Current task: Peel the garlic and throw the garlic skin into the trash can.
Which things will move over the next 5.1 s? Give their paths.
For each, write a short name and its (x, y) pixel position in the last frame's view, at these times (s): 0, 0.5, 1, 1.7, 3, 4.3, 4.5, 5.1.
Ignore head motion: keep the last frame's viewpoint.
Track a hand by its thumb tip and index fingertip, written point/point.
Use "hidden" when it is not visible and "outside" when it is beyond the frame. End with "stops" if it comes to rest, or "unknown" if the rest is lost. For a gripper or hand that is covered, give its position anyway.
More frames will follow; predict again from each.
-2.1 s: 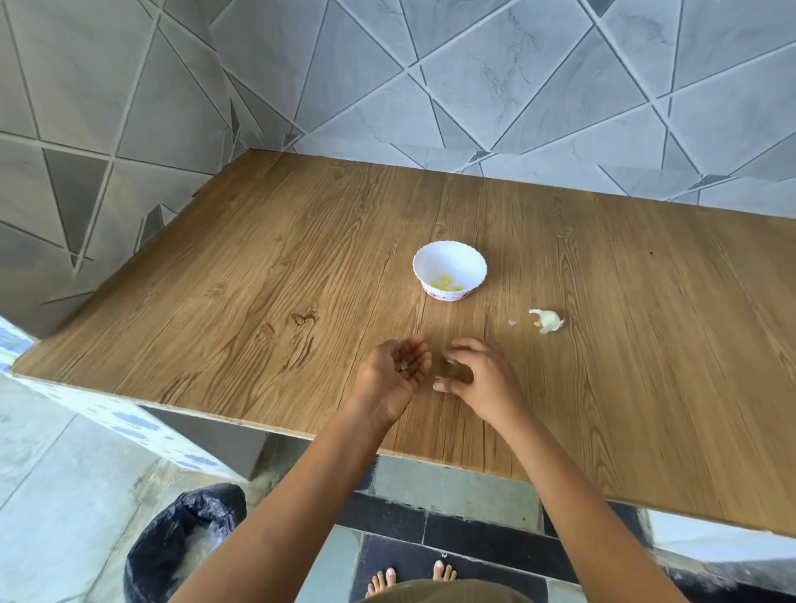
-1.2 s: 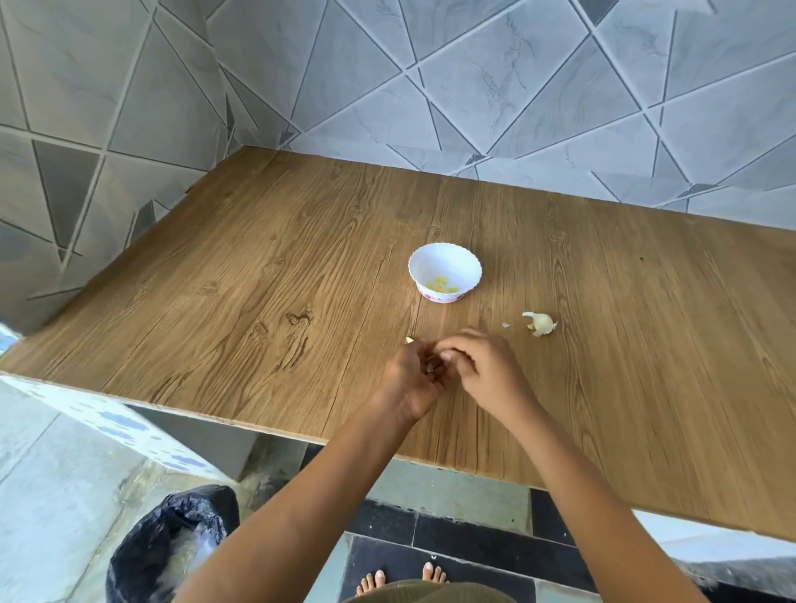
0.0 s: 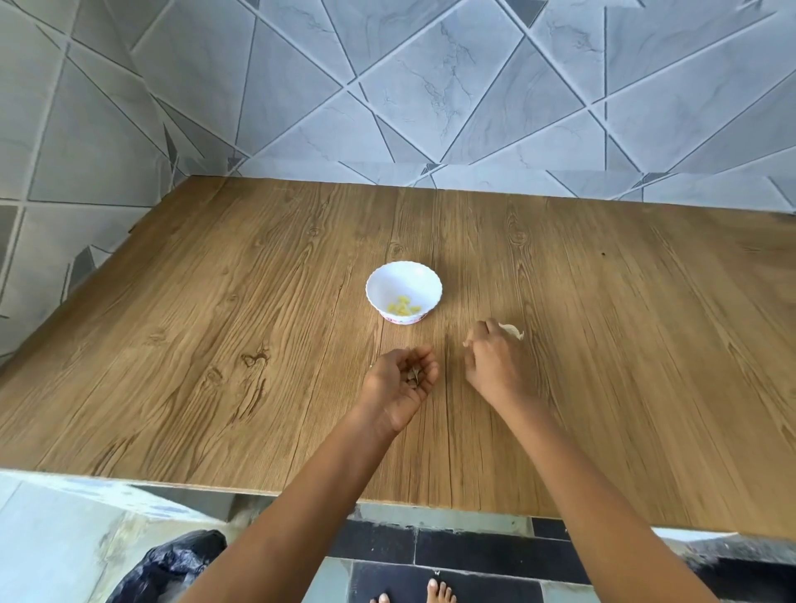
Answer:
handful of garlic skins: (413, 374) (429, 395) (423, 413) (439, 415) (372, 429) hidden hidden hidden
left hand: (411, 353)/(433, 353) (426, 370)/(446, 370) (420, 388)/(442, 387) (431, 391)/(453, 390) (366, 402)/(385, 396) outside outside outside
right hand: (473, 349)/(473, 344) (436, 391)/(443, 390) (439, 409)/(433, 406) (458, 409)/(437, 398) (416, 395)/(408, 370) outside outside/(150, 602) outside

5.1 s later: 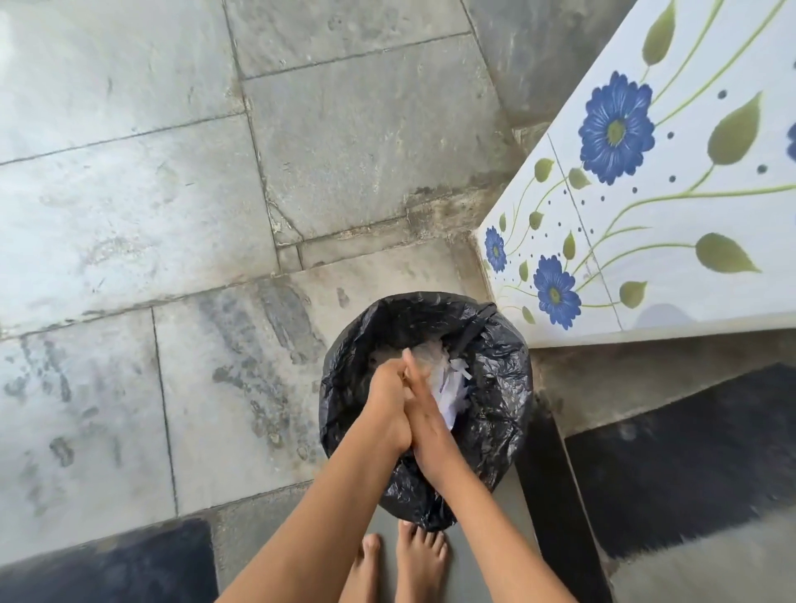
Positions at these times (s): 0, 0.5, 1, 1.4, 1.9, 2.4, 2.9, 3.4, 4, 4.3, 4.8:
left hand: (414, 362)/(430, 360) (457, 400)/(440, 320) unknown
right hand: (401, 384)/(400, 348) (513, 447)/(553, 354) unknown

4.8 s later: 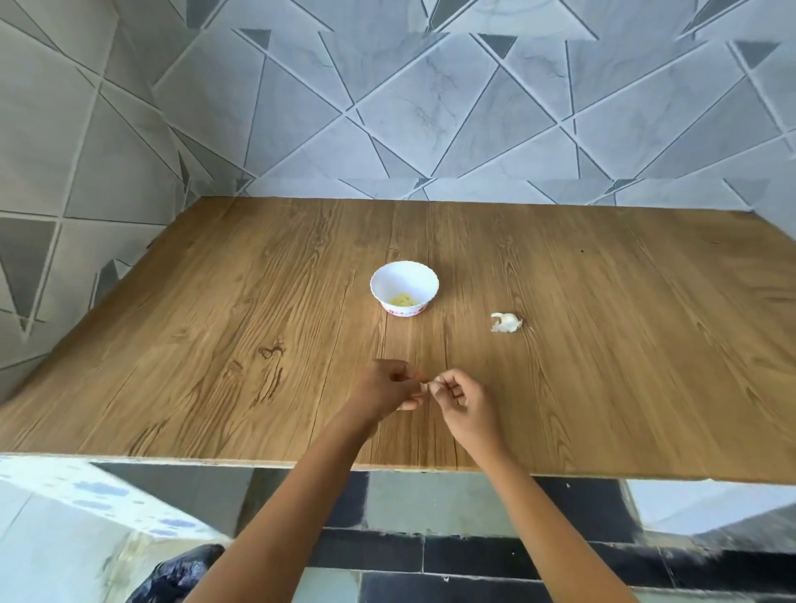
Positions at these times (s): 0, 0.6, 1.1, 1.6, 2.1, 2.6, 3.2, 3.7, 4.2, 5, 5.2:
small garlic clove: (425, 387) (419, 374) (420, 376) (421, 377) (426, 367) (426, 365) (437, 362) (423, 363) (424, 365) (434, 360) (437, 354)
left hand: (419, 388)/(424, 386) (416, 374)/(421, 370) (411, 371)/(425, 375) (413, 373)/(422, 370) (427, 366)/(423, 369) (424, 361)/(425, 365) (433, 363)/(435, 362) (413, 361)/(419, 365) (418, 365)/(418, 374) (434, 359)/(435, 358) (433, 353)/(436, 358)
right hand: (433, 386)/(433, 391) (453, 386)/(447, 372) (447, 394)/(453, 370) (447, 389)/(450, 366) (430, 367)/(432, 372) (430, 369)/(427, 374) (437, 360)/(433, 361) (437, 367)/(426, 363) (430, 371)/(432, 368) (438, 361)/(435, 358) (440, 353)/(437, 357)

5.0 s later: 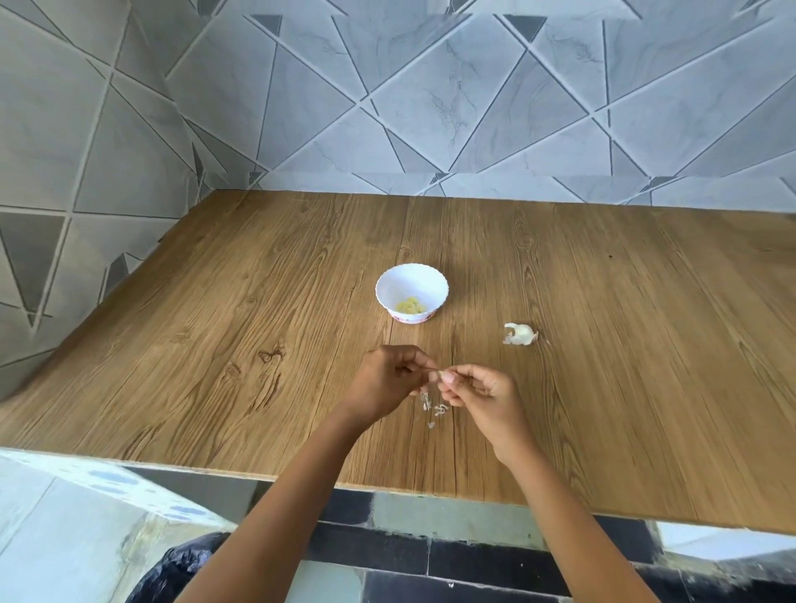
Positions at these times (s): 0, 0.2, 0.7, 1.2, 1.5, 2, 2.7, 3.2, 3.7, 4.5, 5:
small garlic clove: (437, 375) (440, 369) (433, 366) (437, 375) (427, 370) (425, 378) (429, 378) (419, 373) (388, 360) stops
papery garlic skin scraps: (434, 408) (434, 408) (434, 408) (434, 408) (434, 408) (434, 408) (434, 408) (434, 408) (434, 408) (415, 398) (393, 390)
left hand: (436, 374)/(438, 374) (436, 368)/(439, 373) (429, 365)/(433, 374) (435, 370)/(436, 380) (427, 371)/(430, 372) (426, 383)/(427, 376) (432, 368)/(432, 384) (419, 375)/(417, 375) (375, 362)/(388, 355) (379, 385)/(386, 373) (389, 365)/(405, 371)
right hand: (441, 376)/(438, 373) (444, 369)/(440, 372) (439, 371)/(433, 371) (438, 379)/(436, 381) (444, 384)/(439, 394) (429, 379)/(426, 379) (440, 376)/(438, 380) (438, 378)/(433, 381) (452, 420)/(459, 388) (417, 405)/(420, 392) (397, 384)/(391, 383)

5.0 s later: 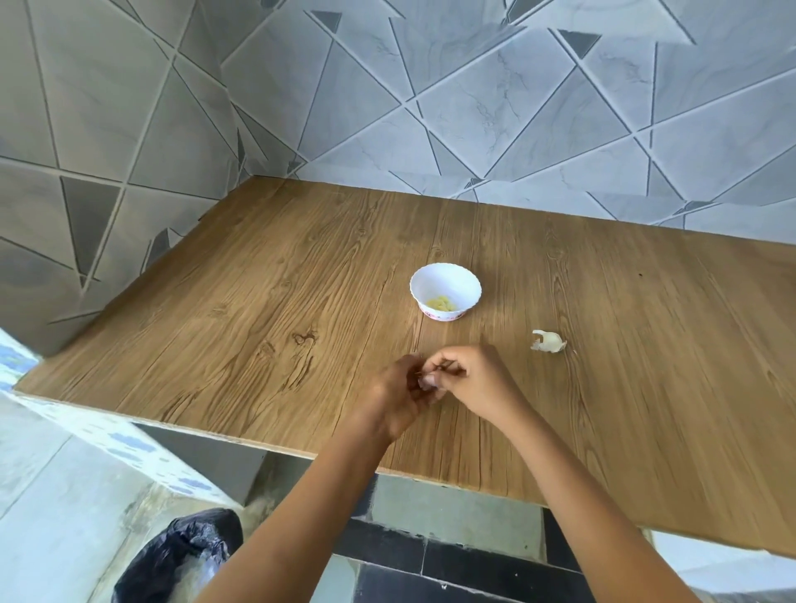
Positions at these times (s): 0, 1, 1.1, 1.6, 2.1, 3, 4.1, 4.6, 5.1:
papery garlic skin scraps: (425, 382) (407, 389) (404, 387) (400, 386) (397, 384) (392, 378) (342, 353) (35, 512) outside
left hand: (422, 358)/(438, 365) (401, 361)/(425, 360) (399, 361)/(423, 360) (396, 362)/(421, 360) (420, 359)/(432, 362) (394, 359)/(408, 356) (339, 335)/(352, 329) (30, 486)/(34, 471) outside
right hand: (429, 376)/(424, 375) (456, 374)/(447, 359) (445, 396)/(443, 373) (438, 382)/(434, 386) (427, 376)/(424, 372) (446, 389)/(440, 392) (373, 353)/(371, 324) (124, 448)/(104, 420) (47, 527)/(40, 507)

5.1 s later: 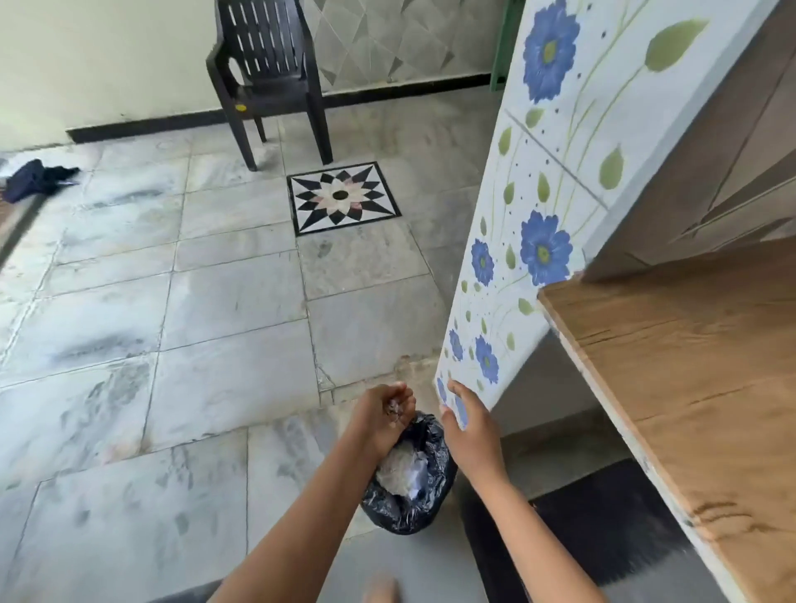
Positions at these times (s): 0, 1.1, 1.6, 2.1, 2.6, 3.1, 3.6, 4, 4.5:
left hand: (400, 394)/(407, 393) (400, 436)/(407, 432) (389, 449)/(373, 447) (378, 427)/(381, 417) (410, 409)/(400, 368) (756, 582)/(761, 483) outside outside outside
right hand: (442, 406)/(445, 380) (403, 444)/(403, 434) (392, 439)/(393, 432) (403, 454)/(409, 445) (458, 437)/(466, 395) outside unknown

